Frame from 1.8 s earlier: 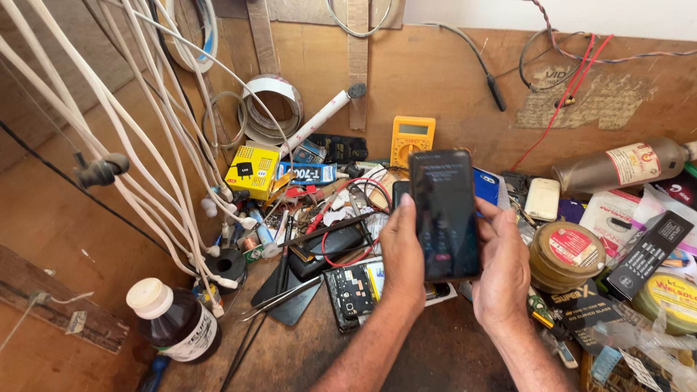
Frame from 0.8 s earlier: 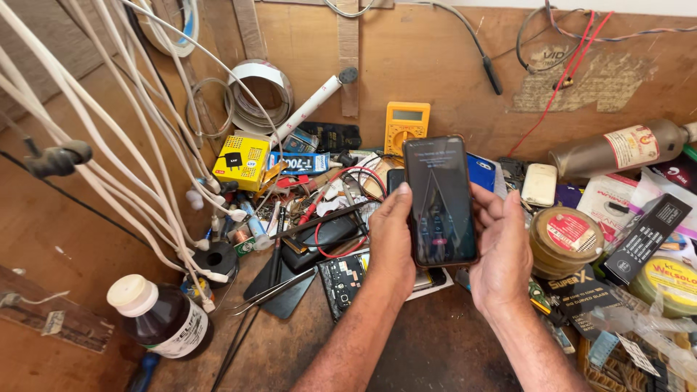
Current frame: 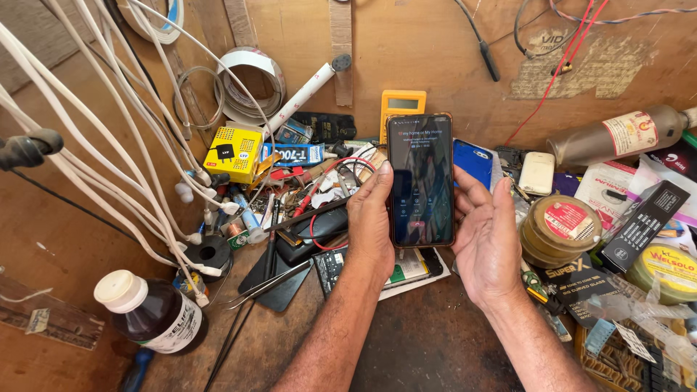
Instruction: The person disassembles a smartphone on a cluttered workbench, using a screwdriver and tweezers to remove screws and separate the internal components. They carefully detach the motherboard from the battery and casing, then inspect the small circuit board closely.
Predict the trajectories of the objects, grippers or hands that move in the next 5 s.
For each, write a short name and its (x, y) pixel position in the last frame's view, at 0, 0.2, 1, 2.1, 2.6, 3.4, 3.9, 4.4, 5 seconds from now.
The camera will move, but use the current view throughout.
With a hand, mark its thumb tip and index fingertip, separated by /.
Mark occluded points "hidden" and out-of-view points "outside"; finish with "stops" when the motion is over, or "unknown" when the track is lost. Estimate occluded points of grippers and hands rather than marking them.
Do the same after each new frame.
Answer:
black smartphone in a case: (420, 181) (421, 181) (404, 176) (326, 178) (332, 158) (326, 182) stops
yellow precision screwdriver: hidden hidden hidden hidden (457, 245) (457, 243) (474, 201) (447, 202) (452, 202)
left hand: (386, 167)/(404, 164) (385, 168)/(404, 162) (365, 167)/(384, 163) (311, 145)/(309, 157) (346, 163)/(322, 150) (417, 291)/(402, 226) (416, 310)/(400, 234) (416, 302)/(401, 227) (415, 303)/(398, 228)
right hand: (508, 179)/(444, 166) (511, 179)/(444, 164) (509, 180)/(449, 164) (512, 176)/(452, 160) (514, 172)/(475, 163) (470, 253)/(463, 234) (474, 201)/(474, 194) (441, 212)/(474, 165) (449, 207)/(481, 165)

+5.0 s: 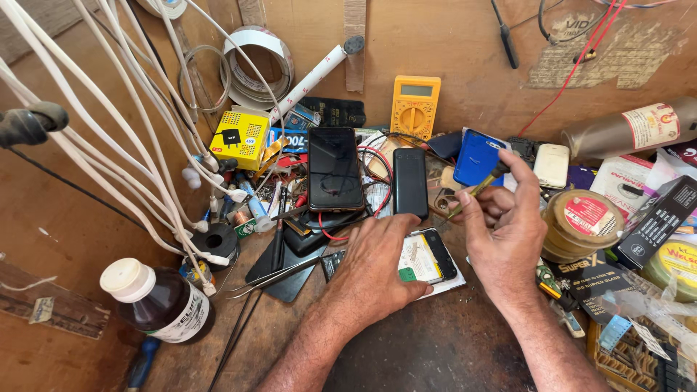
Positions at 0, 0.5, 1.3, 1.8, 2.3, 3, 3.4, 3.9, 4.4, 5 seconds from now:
opened phone with exposed battery: (405, 260) (407, 260) (404, 261) (403, 263) (399, 263) (402, 269) (404, 270) (404, 272) (404, 275) (403, 280)
yellow precision screwdriver: (475, 191) (474, 194) (464, 197) (455, 199) (447, 196) (448, 203) (446, 201) (453, 195) stops
left hand: (428, 295)/(412, 217) (427, 295)/(414, 223) (426, 296)/(413, 225) (426, 291)/(412, 218) (426, 290)/(399, 207) (427, 292)/(402, 210) (428, 291)/(405, 212) stops
right hand: (466, 196)/(502, 152) (465, 196)/(508, 152) (453, 200)/(488, 156) (444, 203)/(477, 160) (434, 208)/(458, 162) (444, 195)/(461, 156) (438, 192)/(449, 157) (449, 192)/(461, 157) (451, 182)/(462, 153) (445, 192)/(461, 150)

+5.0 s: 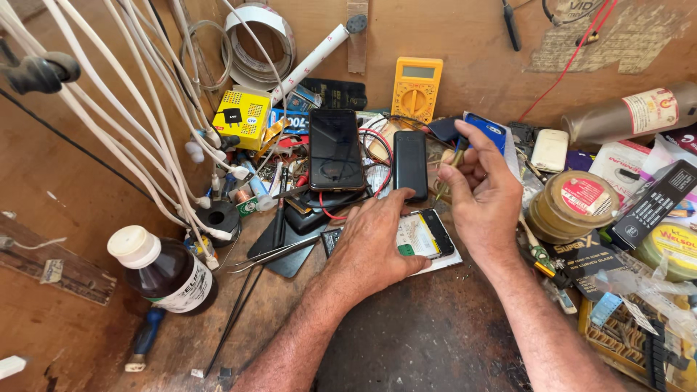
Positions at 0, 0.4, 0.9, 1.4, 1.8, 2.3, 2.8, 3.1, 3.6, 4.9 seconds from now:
opened phone with exposed battery: (402, 238) (403, 238) (405, 234) (406, 237) (434, 229) (449, 244) (446, 235) (415, 247) (402, 250) (385, 261)
yellow precision screwdriver: (451, 169) (481, 176) (502, 162) (532, 151) (548, 146) (547, 148) (546, 146) (528, 148) (458, 188) (472, 230)
small black phone speaker cover: (439, 232) (437, 231) (434, 224) (435, 225) hidden hidden hidden (464, 209) (446, 218) (426, 228)
left hand: (425, 267)/(407, 191) (426, 265)/(409, 191) (424, 265)/(410, 197) (426, 266)/(410, 192) (429, 238)/(449, 219) (424, 256)/(438, 248) (429, 240)/(454, 226) (431, 240)/(433, 212) (420, 241)/(424, 215) (398, 250)/(395, 225)
right hand: (443, 167)/(460, 125) (483, 160)/(510, 119) (488, 165)/(482, 152) (520, 149)/(500, 161) (534, 145)/(513, 158) (538, 146)/(514, 157) (535, 146)/(511, 157) (511, 151)/(496, 165) (437, 202)/(443, 199) (460, 245)/(470, 237)

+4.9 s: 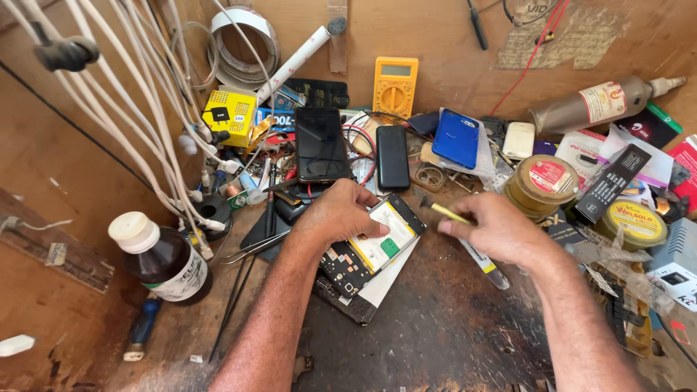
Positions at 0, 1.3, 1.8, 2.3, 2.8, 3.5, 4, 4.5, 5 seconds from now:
yellow precision screwdriver: (449, 213) (409, 163) (407, 155) (422, 156) (424, 139) (418, 145) (406, 155) (455, 168) (455, 171)
small black phone speaker cover: (407, 213) (407, 193) (408, 193) (405, 193) stops
left hand: (383, 234)/(379, 213) (392, 204)/(399, 185) (391, 203)/(396, 182) (391, 204)/(395, 184) (394, 206)/(396, 187) (394, 206)/(400, 189) (393, 207)/(397, 190) stops
right hand: (439, 227)/(447, 220) (437, 161)/(434, 178) (397, 171)/(418, 180) (418, 149)/(420, 157) (416, 150)/(452, 106) (409, 156)/(440, 112) (403, 163)/(431, 118) (447, 170)/(477, 134) (446, 178)/(476, 133)

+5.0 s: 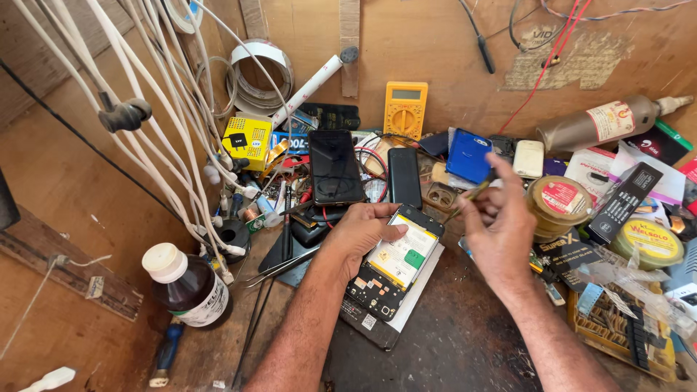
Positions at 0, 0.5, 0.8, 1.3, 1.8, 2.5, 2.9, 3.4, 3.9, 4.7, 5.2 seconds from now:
yellow precision screwdriver: (472, 195) (470, 202) (470, 222) (469, 221) (431, 235) (432, 234) (432, 239) (428, 242) (424, 224) (426, 236) (424, 238)
small black phone speaker cover: (421, 220) (421, 222) (420, 221) (417, 221) (410, 216) (408, 217) (409, 216) (410, 217) (407, 216) stops
right hand: (463, 201)/(491, 158) (460, 205)/(485, 170) (462, 224)/(482, 218) (469, 228)/(466, 216) (420, 237)/(417, 225) (423, 238)/(420, 226) (421, 241)/(419, 229) (421, 243)/(418, 231) (423, 235)/(422, 215) (411, 239)/(409, 224) (410, 234)/(407, 221)

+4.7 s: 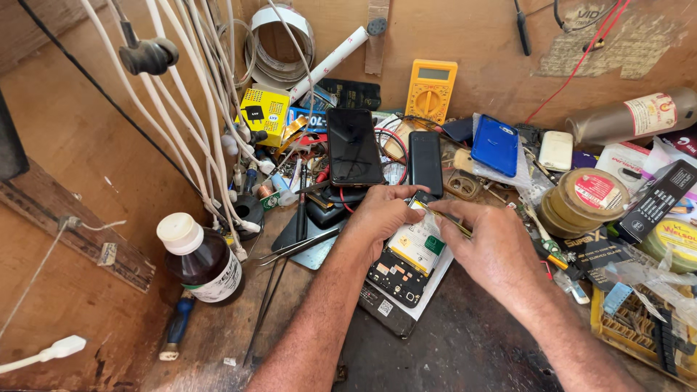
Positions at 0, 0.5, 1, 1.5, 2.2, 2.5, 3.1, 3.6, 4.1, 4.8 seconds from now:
opened phone with exposed battery: (412, 248) (413, 248) (409, 246) (413, 245) (414, 246) (414, 245) (412, 240) (415, 191) (479, 199) (448, 193)
yellow precision screwdriver: (454, 222) (452, 224) (435, 223) (462, 216) (497, 207) (502, 215) (497, 219) (508, 226) stops
small black phone speaker cover: (426, 198) (427, 198) (437, 201) (449, 192) hidden hidden hidden hidden hidden hidden
left hand: (424, 216)/(432, 191) (424, 213)/(431, 190) (420, 210)/(428, 188) (423, 209)/(430, 187) (423, 211)/(431, 187) (424, 211)/(430, 187) (418, 203)/(421, 184) (393, 163)/(388, 155) (391, 147)/(432, 170) (424, 166)/(471, 176)
right hand: (436, 224)/(434, 208) (435, 219)/(432, 206) (431, 227)/(430, 208) (456, 209)/(457, 190) (491, 208)/(498, 206) (493, 218)/(503, 209) (495, 221)/(508, 210) (460, 227)/(446, 221) (543, 185)/(530, 197) (467, 135)/(466, 141)

